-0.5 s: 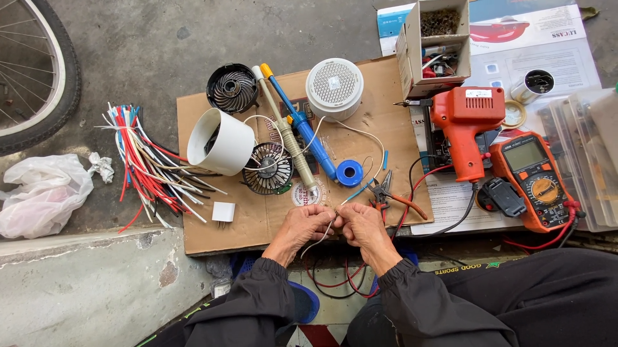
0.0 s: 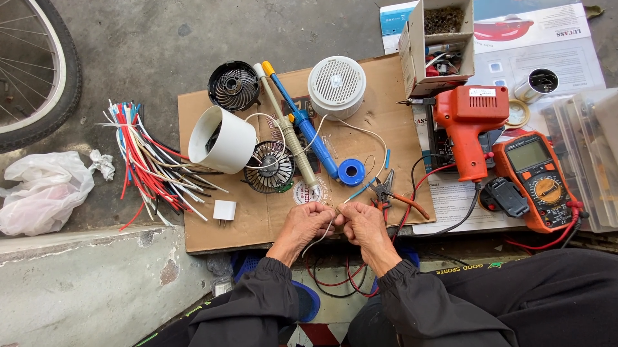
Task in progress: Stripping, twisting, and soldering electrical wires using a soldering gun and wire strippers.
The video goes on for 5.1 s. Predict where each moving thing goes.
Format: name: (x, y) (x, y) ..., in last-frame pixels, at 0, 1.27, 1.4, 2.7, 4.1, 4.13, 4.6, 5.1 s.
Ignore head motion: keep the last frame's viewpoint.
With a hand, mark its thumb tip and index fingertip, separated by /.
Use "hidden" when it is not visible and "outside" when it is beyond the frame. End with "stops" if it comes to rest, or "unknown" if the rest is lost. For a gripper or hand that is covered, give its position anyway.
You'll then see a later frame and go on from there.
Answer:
short white wire: (324, 233) (325, 228) (325, 228) (330, 221) (332, 209) stops

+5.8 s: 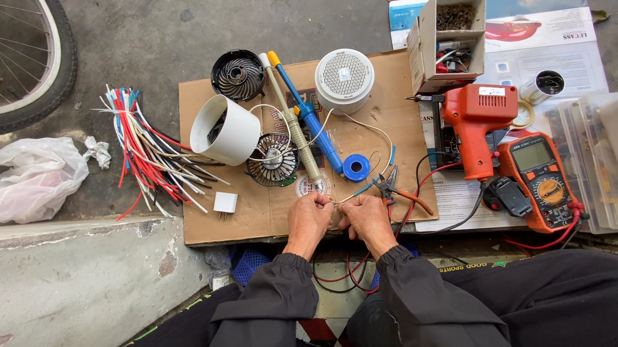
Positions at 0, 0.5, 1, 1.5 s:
right hand: (341, 209)/(343, 217) (341, 207)/(343, 216) (340, 203)/(339, 201) (340, 201)/(343, 203)

